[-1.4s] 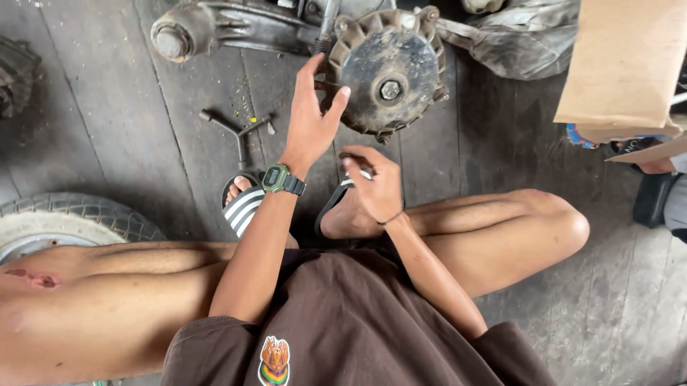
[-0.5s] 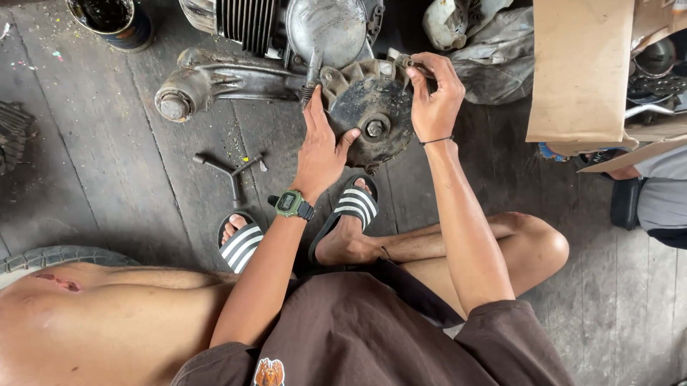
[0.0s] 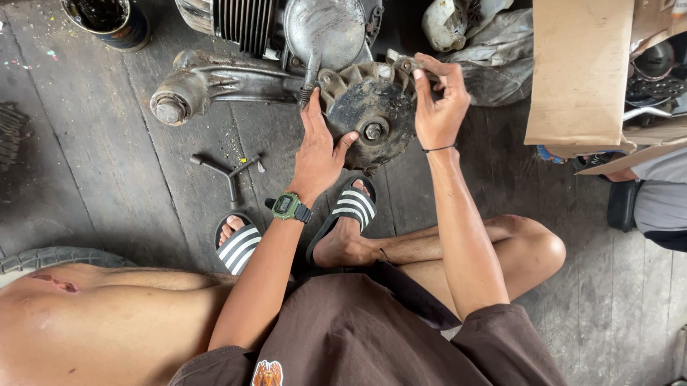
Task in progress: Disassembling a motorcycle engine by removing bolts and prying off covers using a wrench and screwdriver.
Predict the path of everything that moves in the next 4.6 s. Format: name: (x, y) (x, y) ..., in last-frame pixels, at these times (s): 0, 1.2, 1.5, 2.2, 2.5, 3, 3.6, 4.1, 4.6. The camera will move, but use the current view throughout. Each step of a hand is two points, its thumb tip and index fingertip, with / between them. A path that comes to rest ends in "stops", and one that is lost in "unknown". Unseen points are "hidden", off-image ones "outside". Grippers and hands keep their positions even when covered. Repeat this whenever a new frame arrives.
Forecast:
right hand: (416, 71)/(422, 66) (395, 69)/(411, 64) (399, 72)/(410, 63) (400, 77)/(414, 49) (408, 72)/(407, 63) (405, 70)/(417, 67) (405, 59)/(423, 75) (406, 64)/(425, 78) (408, 68)/(425, 77)

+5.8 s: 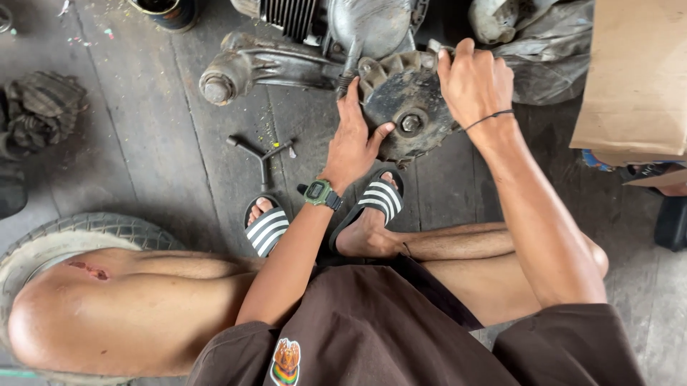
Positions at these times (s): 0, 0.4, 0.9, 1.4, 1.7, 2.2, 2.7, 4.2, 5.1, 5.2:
Y-shaped socket wrench: (263, 158) (263, 158) (263, 158) (259, 165) (275, 163) (478, 138) (491, 71) (477, 85) stops
left hand: (389, 126)/(353, 80) (390, 128)/(352, 83) (345, 125)/(327, 98) (260, 173)/(257, 159) (286, 164)/(276, 161) (404, 99)/(408, 79) (420, 75)/(435, 47) (426, 76)/(441, 54) stops
right hand: (450, 49)/(466, 66) (451, 49)/(467, 65) (450, 58)/(478, 61) (436, 163)/(446, 165) (370, 202)/(372, 187) (448, 133)/(451, 125) (475, 76)/(485, 68) (467, 74)/(487, 82) (469, 63)/(484, 68) (471, 62)/(485, 67)

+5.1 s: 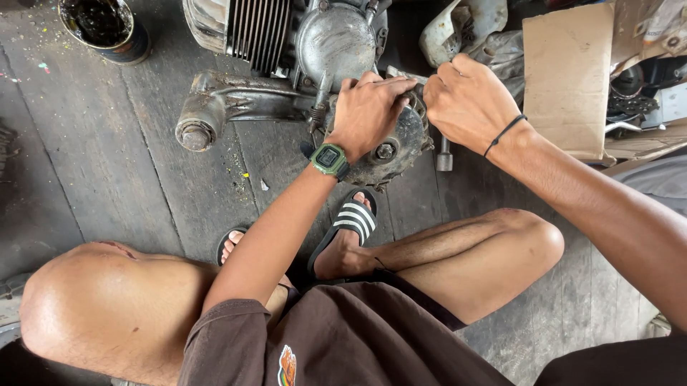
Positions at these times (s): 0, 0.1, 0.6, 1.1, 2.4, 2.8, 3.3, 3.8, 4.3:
Y-shaped socket wrench: (447, 113) (449, 109) (449, 108) (487, 101) (446, 111) (454, 94) (453, 102) stops
right hand: (441, 90)/(453, 94) (442, 89)/(454, 93) (442, 90)/(454, 93) (477, 101)/(482, 95) (433, 97)/(437, 89) (429, 91)/(428, 96) (437, 97)/(448, 95) (431, 98)/(442, 97) (432, 101)/(446, 101)

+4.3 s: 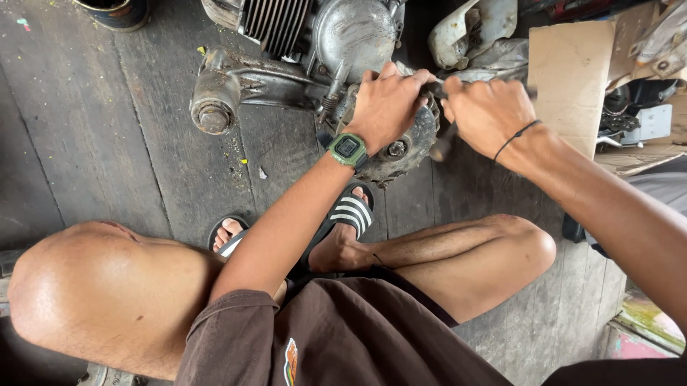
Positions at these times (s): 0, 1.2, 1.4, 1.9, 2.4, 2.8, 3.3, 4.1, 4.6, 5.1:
right hand: (451, 100)/(465, 102) (451, 98)/(462, 102) (452, 92)/(452, 101) (457, 99)/(471, 96) (455, 98)/(452, 103) (462, 104)/(473, 95) (458, 102)/(465, 100) (465, 106)/(469, 96) (464, 100)/(477, 102) (456, 100)/(467, 103)

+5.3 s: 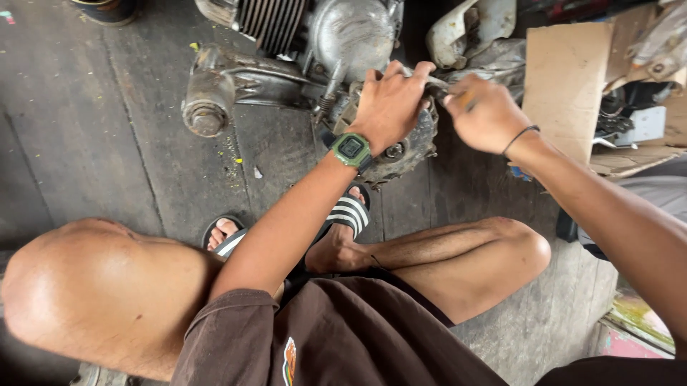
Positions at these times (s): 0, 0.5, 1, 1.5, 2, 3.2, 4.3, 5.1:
Y-shaped socket wrench: (467, 102) (474, 112) (466, 109) (481, 98) (476, 106) (486, 128) (474, 100) (485, 208)
left hand: (415, 100)/(422, 66) (417, 99)/(424, 80) (419, 98)/(422, 81) (419, 100)/(427, 79) (417, 100)/(423, 80) (416, 96)/(425, 78) (411, 98)/(421, 73) (381, 111)/(379, 84)
right hand: (453, 106)/(455, 105) (462, 105)/(473, 94) (456, 100)/(466, 98) (460, 97)/(457, 98) (458, 99)/(474, 99) (473, 112)/(479, 99) (450, 96)/(443, 99) (470, 202)/(470, 192)

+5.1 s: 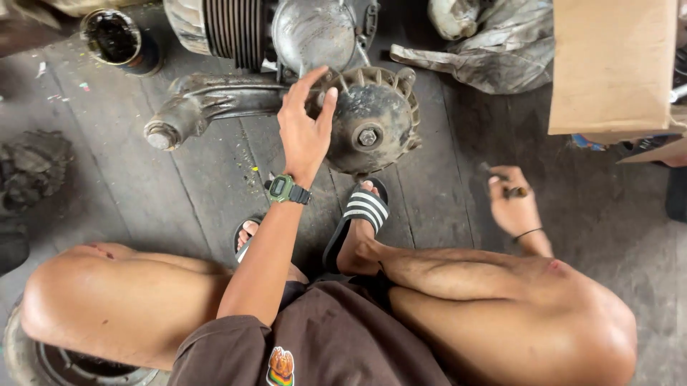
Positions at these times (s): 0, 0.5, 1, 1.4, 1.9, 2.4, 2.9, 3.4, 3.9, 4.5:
Y-shaped socket wrench: (507, 187) (418, 187) (419, 174) (415, 179) (415, 179) (415, 179) hidden hidden hidden hidden
round finned brake drum: (368, 121) (373, 118) (377, 107) (380, 111) (380, 111) (377, 104) (363, 99) stops
left hand: (337, 93)/(328, 68) (315, 123)/(305, 115) (322, 124)/(309, 125) (318, 128)/(317, 123) (297, 125)/(302, 118) (344, 70)/(346, 49) (347, 53)/(355, 38) (353, 47)/(356, 35) (354, 40)/(358, 34) (363, 39)/(361, 39)
right hand: (495, 182)/(495, 172) (415, 192)/(414, 179) (413, 185)/(412, 181) (328, 182)/(327, 177) (317, 193)/(316, 185) (378, 107)/(376, 89) (367, 48)/(371, 39) (364, 46)/(373, 42) (372, 56)/(384, 55) (371, 68)/(378, 66)

